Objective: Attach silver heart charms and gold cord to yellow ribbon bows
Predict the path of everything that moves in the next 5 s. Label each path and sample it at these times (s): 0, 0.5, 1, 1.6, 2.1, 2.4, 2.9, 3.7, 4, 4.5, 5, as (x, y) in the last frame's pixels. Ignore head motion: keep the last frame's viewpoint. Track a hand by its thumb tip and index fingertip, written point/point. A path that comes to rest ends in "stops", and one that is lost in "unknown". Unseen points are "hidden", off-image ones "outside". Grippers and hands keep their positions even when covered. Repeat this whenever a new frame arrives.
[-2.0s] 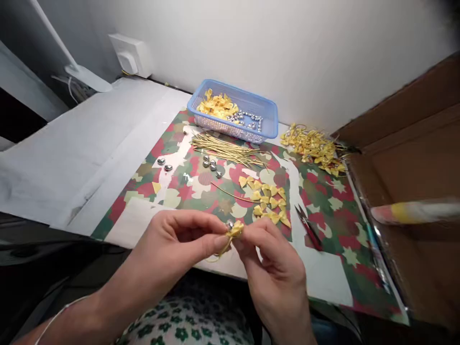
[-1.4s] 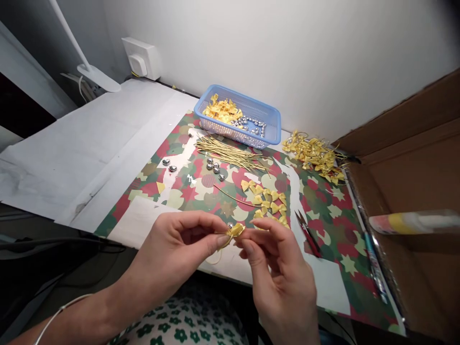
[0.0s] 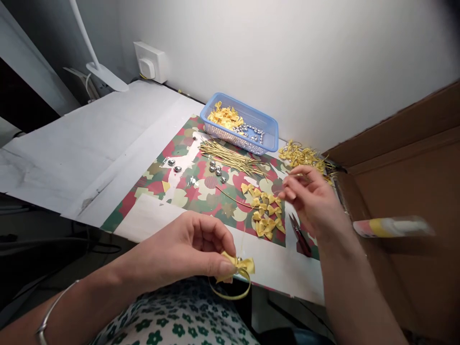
yellow ribbon bow with silver charm and gold cord loop: (239, 265) (238, 261) (234, 241) (230, 241) (231, 237) (230, 239) (231, 236) (232, 234) (230, 234) (231, 231) (233, 231)
left hand: (240, 273)/(234, 260) (236, 263)/(236, 264) (229, 243)/(232, 248) (230, 246)/(233, 241) (226, 237)/(234, 242) (220, 238)/(227, 247) (220, 235)/(226, 247) (233, 230)/(234, 245) (233, 228)/(236, 244) (234, 228)/(238, 240) (234, 237)/(238, 238)
right hand: (293, 176)/(289, 175) (241, 239)/(244, 252) (238, 245)/(234, 242) (237, 241)/(238, 254) (238, 239)/(241, 254) (238, 238)/(241, 255) (242, 239)/(246, 255) (243, 235)/(240, 245) (238, 233)/(234, 242) stops

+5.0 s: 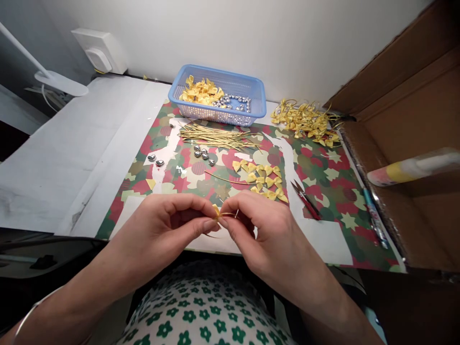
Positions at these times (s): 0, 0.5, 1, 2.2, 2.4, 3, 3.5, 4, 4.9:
yellow ribbon bow with silver charm and gold cord loop: (217, 215) (221, 210) (218, 204) stops
sewing needle with yellow thread: (236, 214) (256, 205) hidden hidden hidden (222, 209) (223, 214) (221, 214) hidden
left hand: (220, 221)/(224, 220) (217, 213)/(219, 212) (215, 208)/(216, 207) (215, 202)/(212, 202) (216, 204)/(213, 203) (218, 203)/(216, 203) (220, 203)/(217, 204) (217, 206)/(215, 210) (218, 206)/(213, 209)
right hand: (225, 212)/(223, 227) (265, 194)/(255, 189) (245, 217)/(222, 212) (238, 219)/(223, 216) (236, 219)/(222, 218) (234, 212)/(221, 211) (239, 211)/(221, 209) (235, 208)/(219, 213) (233, 209)/(219, 217)

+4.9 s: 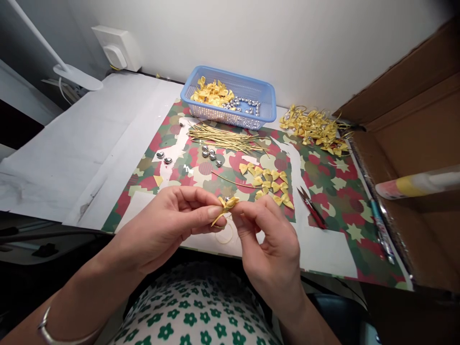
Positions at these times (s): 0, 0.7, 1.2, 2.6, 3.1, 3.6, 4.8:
left hand: (227, 208)/(222, 210) (230, 212)/(226, 213) (232, 209)/(231, 216) (223, 197)/(223, 204) (226, 203)/(227, 204) (228, 195)/(229, 192) (222, 196)/(226, 197)

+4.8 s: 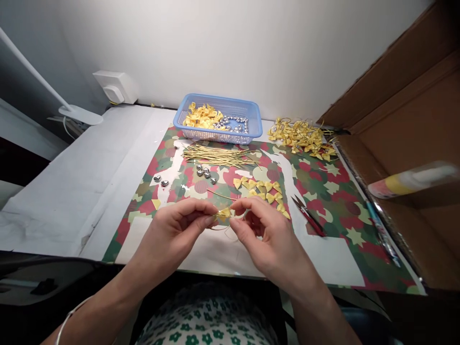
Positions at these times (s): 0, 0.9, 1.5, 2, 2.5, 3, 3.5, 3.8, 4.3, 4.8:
yellow ribbon bow with silver charm and gold cord loop: (224, 216) (223, 214) (222, 213) (225, 219) (218, 215) (213, 216) stops
left hand: (215, 216)/(219, 216) (213, 215)/(220, 218) (215, 217)/(223, 223) (223, 212)/(217, 235) (217, 219)/(217, 225) (213, 226)/(209, 224) (211, 223)/(210, 229) (214, 222)/(214, 234) (214, 213)/(207, 226) (215, 211)/(207, 228)
right hand: (231, 219)/(230, 217) (226, 222)/(225, 234) (230, 217)/(229, 234) (226, 250)/(207, 248) (230, 221)/(221, 230) (228, 222)/(215, 224) (225, 223)/(216, 225) (226, 224)/(215, 227) (225, 222)/(214, 229) (222, 221)/(212, 224)

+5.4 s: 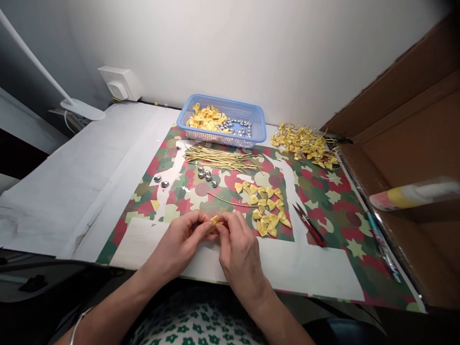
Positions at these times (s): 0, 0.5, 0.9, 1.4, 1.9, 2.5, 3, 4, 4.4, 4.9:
yellow ribbon bow with silver charm and gold cord loop: (214, 222) (217, 224) (222, 221) (221, 219) (224, 215) (229, 223) (229, 231) (231, 224) (227, 220) (209, 210)
sewing needle with yellow thread: hidden hidden hidden (214, 229) (210, 240) hidden hidden hidden hidden hidden
left hand: (215, 220)/(214, 231) (216, 224)/(215, 234) (221, 220)/(215, 236) (213, 228)/(213, 237) (211, 242)/(217, 235) (180, 219)/(183, 208) (224, 211)/(221, 213) (228, 227)/(225, 232) (226, 223)/(219, 232) (209, 211)/(205, 221)
right hand: (224, 222)/(215, 222) (224, 216)/(222, 222) (232, 208)/(229, 215) (238, 216)/(225, 221) (240, 212)/(226, 214) (250, 224)/(239, 228) (253, 232)/(237, 235) (249, 223)/(245, 232) (260, 227)/(255, 235) unknown

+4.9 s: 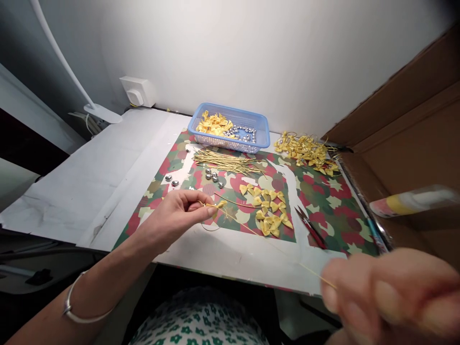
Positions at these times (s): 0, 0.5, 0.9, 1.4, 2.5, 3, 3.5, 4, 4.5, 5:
yellow ribbon bow with silver charm and gold cord loop: (218, 206) (231, 228) (230, 238) (225, 231) (224, 237) (223, 229) (222, 227) (218, 225) (221, 225) (217, 223)
sewing needle with yellow thread: hidden hidden hidden hidden hidden hidden hidden (239, 227) (243, 225) (277, 248)
left hand: (218, 207)/(213, 216) (228, 227)/(218, 236) (231, 235)/(225, 247) (224, 224)/(219, 239) (225, 227)/(222, 237) (213, 223)/(208, 212) (228, 228)/(226, 229) (223, 224)/(219, 235) (224, 225)/(223, 234) (220, 222)/(216, 233)

